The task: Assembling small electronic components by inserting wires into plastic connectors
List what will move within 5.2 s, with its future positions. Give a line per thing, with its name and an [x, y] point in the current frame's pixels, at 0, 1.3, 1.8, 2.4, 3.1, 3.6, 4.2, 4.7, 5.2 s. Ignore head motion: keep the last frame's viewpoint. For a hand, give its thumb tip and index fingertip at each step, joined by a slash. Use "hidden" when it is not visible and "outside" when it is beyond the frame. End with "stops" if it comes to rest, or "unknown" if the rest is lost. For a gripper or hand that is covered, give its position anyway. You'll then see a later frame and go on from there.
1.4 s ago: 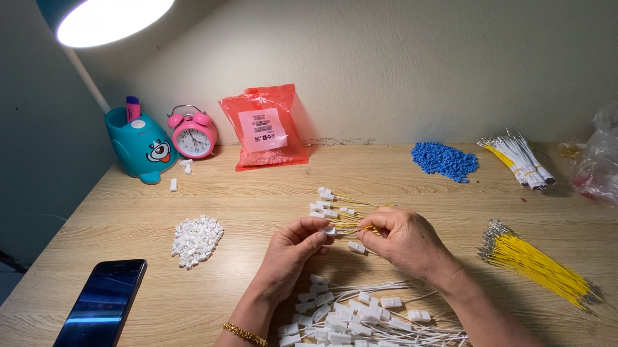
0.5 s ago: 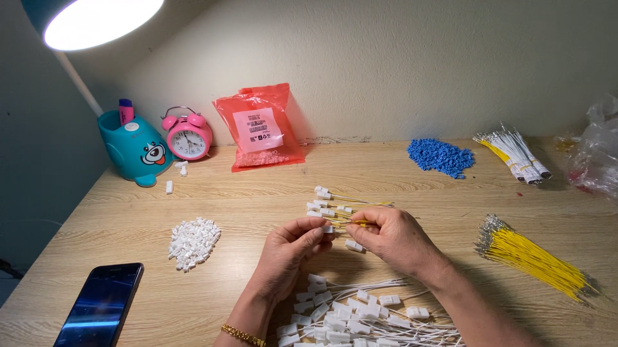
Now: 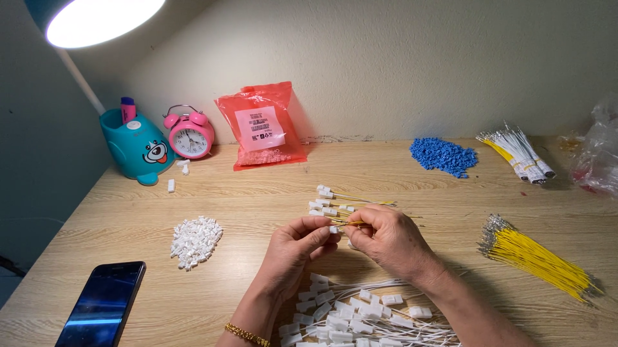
white connector with white wire: [352, 245] [352, 245] [354, 245] [341, 237] [340, 240] [333, 232] [335, 232] [341, 237] [337, 234]
yellow wire with metal terminal: hidden [374, 204] [374, 238] [368, 232] [370, 230] [374, 228] [375, 228] [371, 233] [367, 227]
left hand: [328, 230]/[329, 224] [329, 226]/[328, 217] [333, 235]/[330, 210] [338, 236]/[342, 225] [339, 234]/[338, 239] [328, 225]/[332, 231] [329, 225]/[332, 232] [337, 232]/[338, 235] [337, 229]/[337, 228]
right hand: [348, 229]/[351, 234] [371, 211]/[362, 203] [366, 247]/[377, 253] [356, 237]/[360, 246] [356, 234]/[357, 242] [365, 235]/[365, 238] [368, 233]/[366, 236] [359, 237]/[358, 241] [357, 231]/[348, 232]

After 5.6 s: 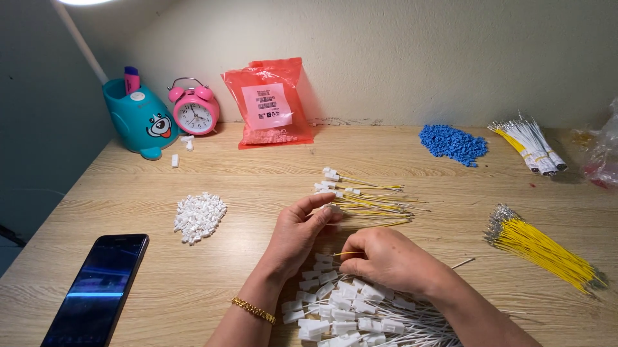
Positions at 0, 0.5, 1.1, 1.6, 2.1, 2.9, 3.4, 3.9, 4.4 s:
white connector with white wire: hidden [340, 234] [345, 218] [344, 219] [336, 213] stops
white connector with white wire: hidden [339, 246] [346, 229] [338, 233] [332, 226] stops
yellow wire with metal terminal: [354, 253] [366, 235] [374, 220] [376, 217] [375, 209] [378, 211] [378, 215] [374, 224] [374, 225]
left hand: [332, 209]/[335, 196] [331, 206]/[344, 204] [346, 225]/[349, 214] [343, 221]/[345, 214] [330, 207]/[333, 216] stops
right hand: [344, 270]/[346, 267] [359, 245]/[367, 251] [361, 226]/[366, 236] [363, 221]/[368, 232] [367, 212]/[363, 211] [372, 214]/[370, 217] [367, 214]/[366, 217] [362, 215]/[362, 219] [359, 215]/[360, 220]

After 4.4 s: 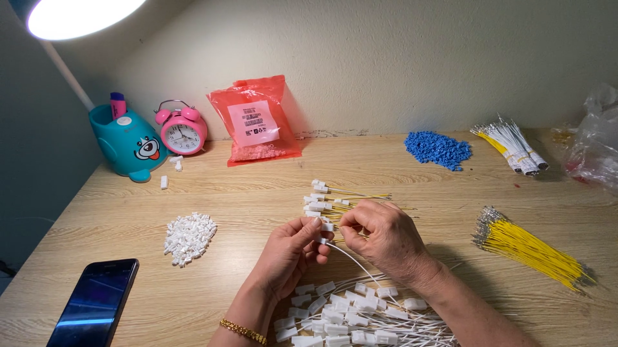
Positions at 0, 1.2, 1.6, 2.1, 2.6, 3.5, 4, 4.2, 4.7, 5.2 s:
yellow wire with metal terminal: hidden hidden [504, 262] [503, 263] [409, 221] [357, 233] [363, 226] [362, 227] [360, 230] [354, 231]
left hand: [319, 221]/[323, 231] [322, 237]/[330, 239] [323, 239]/[332, 240] [320, 239]/[331, 234] [332, 244]/[336, 235] [330, 232]/[331, 234] [321, 232]/[323, 219] [321, 233]/[324, 217] [325, 235]/[324, 220] [326, 236]/[325, 223]
right hand: [346, 225]/[348, 229] [483, 238]/[483, 236] [499, 267]/[505, 263] [502, 260]/[508, 270] [407, 224]/[414, 230] [339, 238]/[341, 236] [351, 229]/[355, 237] [352, 232]/[354, 238] [354, 234]/[352, 238] [343, 236]/[345, 238]

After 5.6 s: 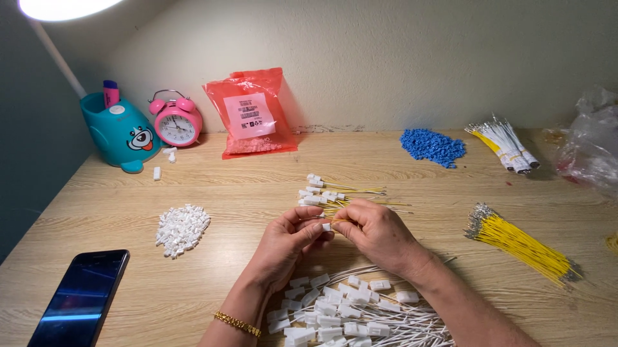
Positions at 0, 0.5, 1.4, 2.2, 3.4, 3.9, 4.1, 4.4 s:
white connector with white wire: [380, 284] [380, 284] [329, 227] [320, 217] [321, 220] stops
yellow wire with metal terminal: [348, 222] [366, 228] hidden hidden hidden hidden hidden hidden
yellow wire with metal terminal: hidden [403, 270] [354, 219] [362, 217] [357, 220] [356, 220] stops
left hand: [320, 225]/[319, 214] [318, 222]/[321, 208] [327, 225]/[326, 213] [312, 211]/[314, 219] stops
right hand: [335, 223]/[336, 227] [395, 283]/[400, 284] [344, 219]/[346, 228] [354, 219]/[355, 224] [342, 219]/[346, 226] [341, 220]/[344, 227] [340, 221]/[343, 228] [334, 220]/[337, 221]

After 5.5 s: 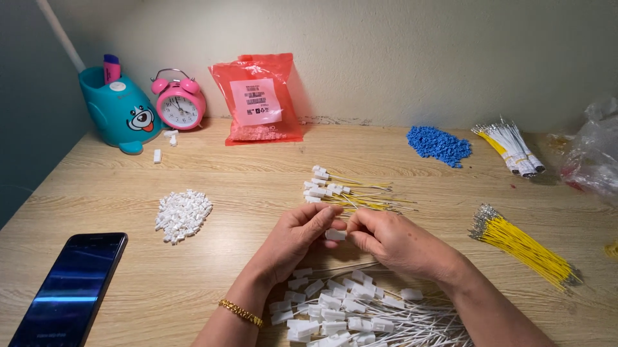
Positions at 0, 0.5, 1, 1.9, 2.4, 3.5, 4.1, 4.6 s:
white connector with white wire: [335, 234] [332, 226] [328, 227] [332, 220] [331, 222] [328, 217] [328, 217] [321, 207]
yellow wire with metal terminal: hidden hidden hidden [372, 218] [372, 218] [362, 218] [357, 215] [364, 224]
left hand: [334, 212]/[343, 212] [329, 229]/[336, 223] [323, 232]/[331, 223] [328, 219]/[333, 207] [324, 216]/[330, 205] [322, 212]/[326, 202] [323, 211]/[325, 203] [325, 211]/[327, 195]
right hand: [350, 236]/[356, 242] [443, 223]/[442, 221] [500, 245]/[500, 247] [363, 220]/[361, 224] [362, 220]/[361, 226] [349, 217]/[351, 222] [340, 214]/[346, 218] [331, 266]/[340, 264]

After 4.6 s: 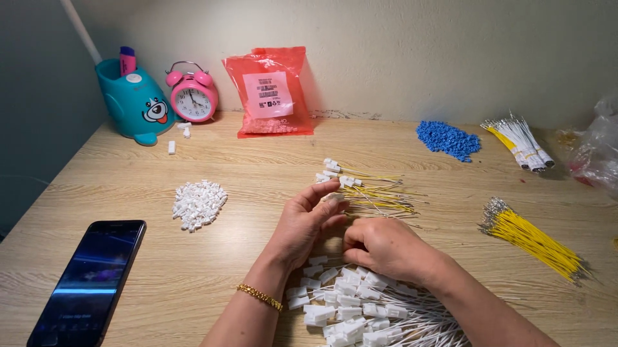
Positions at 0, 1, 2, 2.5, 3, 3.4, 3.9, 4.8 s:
yellow wire with metal terminal: hidden [511, 235] [390, 193] [375, 202] [376, 204] [379, 206] stops
left hand: [337, 201]/[338, 185] [333, 210]/[341, 206] [348, 208]/[352, 202] [348, 203]/[349, 209] [349, 204]/[351, 210] [348, 200]/[350, 207] [338, 194]/[341, 201] [337, 193]/[340, 201]
right hand: [342, 254]/[351, 252] [500, 229]/[502, 227] [388, 195]/[385, 200] [362, 204]/[365, 209] [358, 205]/[359, 211] [365, 204]/[364, 209] [372, 207]/[371, 211] [374, 210]/[371, 209]

